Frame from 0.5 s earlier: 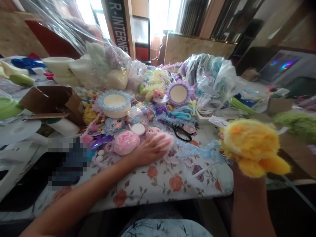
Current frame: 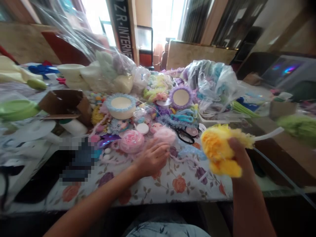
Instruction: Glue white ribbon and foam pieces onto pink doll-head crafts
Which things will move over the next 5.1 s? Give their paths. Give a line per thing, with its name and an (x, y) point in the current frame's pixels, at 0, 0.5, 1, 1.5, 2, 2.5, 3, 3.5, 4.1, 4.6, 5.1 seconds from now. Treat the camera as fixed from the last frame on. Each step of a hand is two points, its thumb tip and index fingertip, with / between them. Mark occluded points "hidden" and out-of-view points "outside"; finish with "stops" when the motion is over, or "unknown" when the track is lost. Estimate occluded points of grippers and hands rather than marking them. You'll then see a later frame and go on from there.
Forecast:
yellow fluffy-haired doll: (222, 149) (161, 160) (129, 127) (131, 119) (139, 116) (197, 102) (211, 108) (213, 111) (209, 113) stops
white ribbon strip: (268, 136) (169, 165) (183, 153) (174, 157) (163, 154) (161, 151) (165, 147) (169, 144) (175, 159) (174, 151) (171, 153)
light blue ruffled lace strip: (195, 153) (179, 156) (167, 158) (164, 152) (151, 150) (147, 152) hidden hidden hidden hidden hidden
left hand: (166, 157)/(170, 157) (160, 163)/(166, 148) (112, 119)/(127, 117) (129, 116)/(129, 116) (138, 113)/(140, 106) (201, 95)/(201, 96) (220, 104)/(215, 103) (218, 110)/(210, 100) (156, 150)/(159, 142) (168, 157)/(174, 153) (156, 153)/(157, 149)
right hand: (225, 137)/(213, 133) (162, 160)/(161, 142) (172, 145)/(174, 140) (166, 152)/(164, 148) (150, 152)/(151, 150) (148, 154)/(151, 154) unknown

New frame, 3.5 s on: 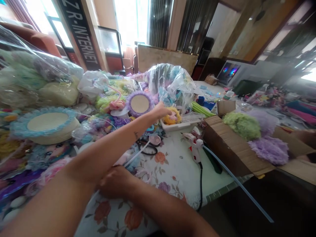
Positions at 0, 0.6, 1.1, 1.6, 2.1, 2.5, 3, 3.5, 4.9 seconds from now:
white ribbon strip: (129, 162) (119, 193) (125, 177) (115, 184) (108, 185) (95, 175) (104, 175) (68, 182) (94, 207)
left hand: (174, 116)/(167, 105) (94, 185)/(100, 172) (120, 185)/(128, 177) (92, 191)/(98, 183) (79, 199)/(89, 197) (22, 194)/(36, 196) (82, 190)/(88, 185) outside/(2, 190) (90, 173)/(97, 177)
right hand: (100, 184)/(101, 183) (95, 194)/(103, 190) (110, 175)/(117, 181) (96, 188)/(102, 187) (97, 187)/(102, 192) (110, 172)/(112, 178) (106, 178)/(102, 182) (109, 172)/(110, 174) (104, 171)/(110, 176)

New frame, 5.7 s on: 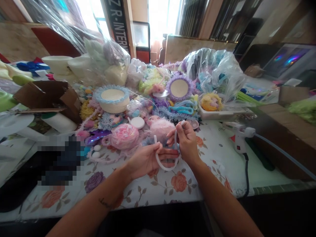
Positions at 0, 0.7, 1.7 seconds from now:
white ribbon strip: (167, 169) (155, 171) (149, 170)
right hand: (177, 123)/(178, 129) (164, 135)/(164, 139) (159, 142)/(162, 145)

